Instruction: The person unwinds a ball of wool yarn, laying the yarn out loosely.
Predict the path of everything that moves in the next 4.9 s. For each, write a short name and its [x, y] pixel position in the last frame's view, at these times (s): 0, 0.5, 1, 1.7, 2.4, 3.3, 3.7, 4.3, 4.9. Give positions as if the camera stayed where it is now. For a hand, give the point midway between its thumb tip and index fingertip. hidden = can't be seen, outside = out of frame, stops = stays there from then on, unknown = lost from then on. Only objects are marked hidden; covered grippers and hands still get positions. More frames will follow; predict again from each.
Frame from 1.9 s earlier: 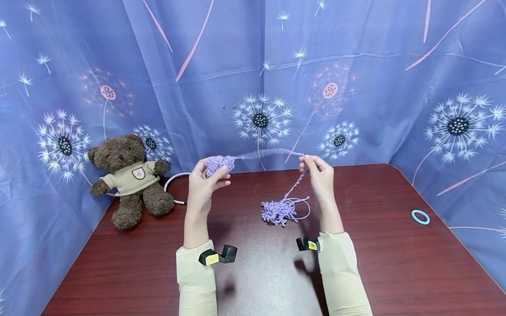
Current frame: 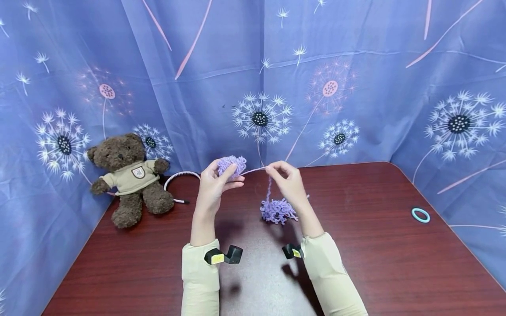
ball of purple yarn: [232, 166] [224, 165] [216, 165] [225, 166] [234, 167] [225, 166] [216, 165] [231, 167] [241, 168]
left hand: [238, 164] [229, 163] [220, 162] [230, 164] [239, 164] [228, 163] [217, 162] [233, 164] [244, 165]
right hand: [269, 169] [308, 158] [340, 157] [310, 157] [251, 180] [315, 157] [335, 157] [318, 157] [249, 181]

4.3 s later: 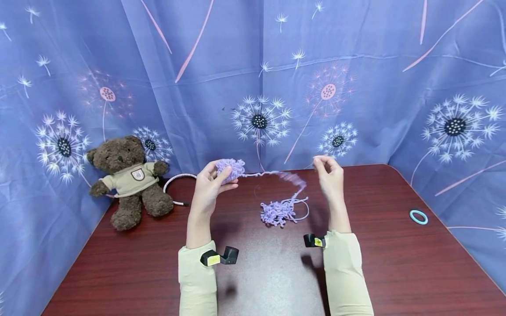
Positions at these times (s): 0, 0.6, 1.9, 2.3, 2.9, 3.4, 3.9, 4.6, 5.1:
ball of purple yarn: [230, 169] [240, 170] [219, 167] [219, 166] [230, 166] [238, 165] [245, 168] [251, 171] [248, 173]
left hand: [232, 166] [243, 167] [219, 164] [217, 163] [228, 165] [236, 168] [241, 168] [247, 174] [252, 175]
right hand: [317, 159] [249, 183] [330, 159] [339, 161] [308, 163] [249, 180] [253, 179] [257, 179] [259, 177]

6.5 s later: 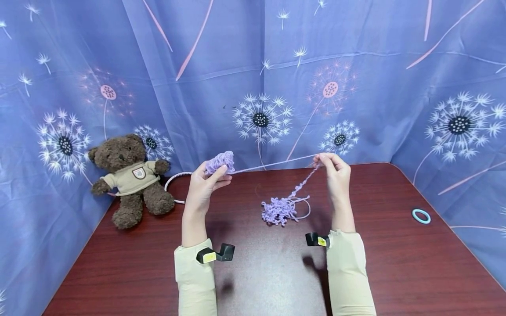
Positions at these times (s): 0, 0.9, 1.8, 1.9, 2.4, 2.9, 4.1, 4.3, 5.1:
ball of purple yarn: [221, 164] [215, 169] [226, 170] [228, 169] [235, 167] [234, 169] [225, 177] [221, 178] [217, 172]
left hand: [227, 166] [224, 163] [230, 170] [231, 169] [239, 167] [237, 168] [225, 170] [222, 170] [216, 168]
right hand: [323, 156] [348, 156] [333, 155] [322, 156] [261, 171] [266, 169] [359, 157] [361, 157] [354, 158]

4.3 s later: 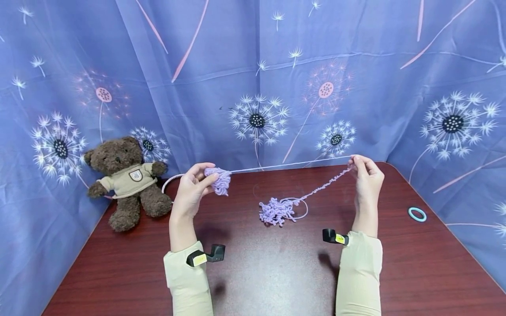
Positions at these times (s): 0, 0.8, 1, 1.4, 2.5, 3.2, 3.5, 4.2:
ball of purple yarn: [218, 179] [214, 174] [221, 174] [225, 174] [240, 176] [227, 172] [220, 174] [207, 173]
left hand: [219, 171] [213, 169] [220, 169] [227, 170] [248, 172] [229, 169] [221, 169] [209, 168]
right hand: [357, 157] [350, 158] [337, 157] [307, 158] [253, 177] [269, 170] [293, 160] [347, 159]

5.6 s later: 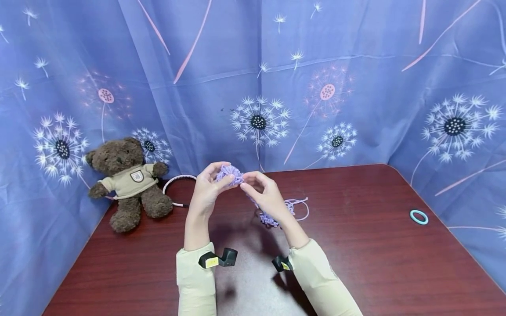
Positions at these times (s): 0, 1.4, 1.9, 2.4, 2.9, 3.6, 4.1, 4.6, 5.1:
ball of purple yarn: [230, 176] [222, 178] [219, 178] [212, 176] [201, 173] [224, 172] [229, 172] [222, 171] [220, 172]
left hand: [235, 171] [222, 173] [219, 174] [210, 171] [200, 167] [224, 168] [228, 167] [221, 166] [217, 167]
right hand: [245, 181] [295, 163] [316, 157] [333, 157] [333, 158] [280, 166] [238, 189] [255, 177] [284, 163]

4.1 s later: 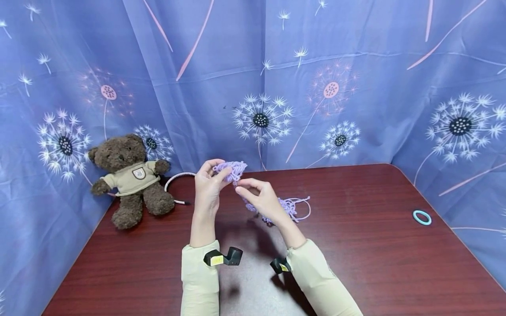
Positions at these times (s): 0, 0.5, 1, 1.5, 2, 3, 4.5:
ball of purple yarn: [231, 170] [224, 169] [222, 170] [215, 171] [219, 172] [220, 178] [245, 173]
left hand: [231, 166] [223, 164] [219, 165] [214, 165] [218, 166] [220, 171] [247, 172]
right hand: [240, 187] [257, 176] [287, 162] [312, 157] [321, 157] [345, 157] [253, 182]

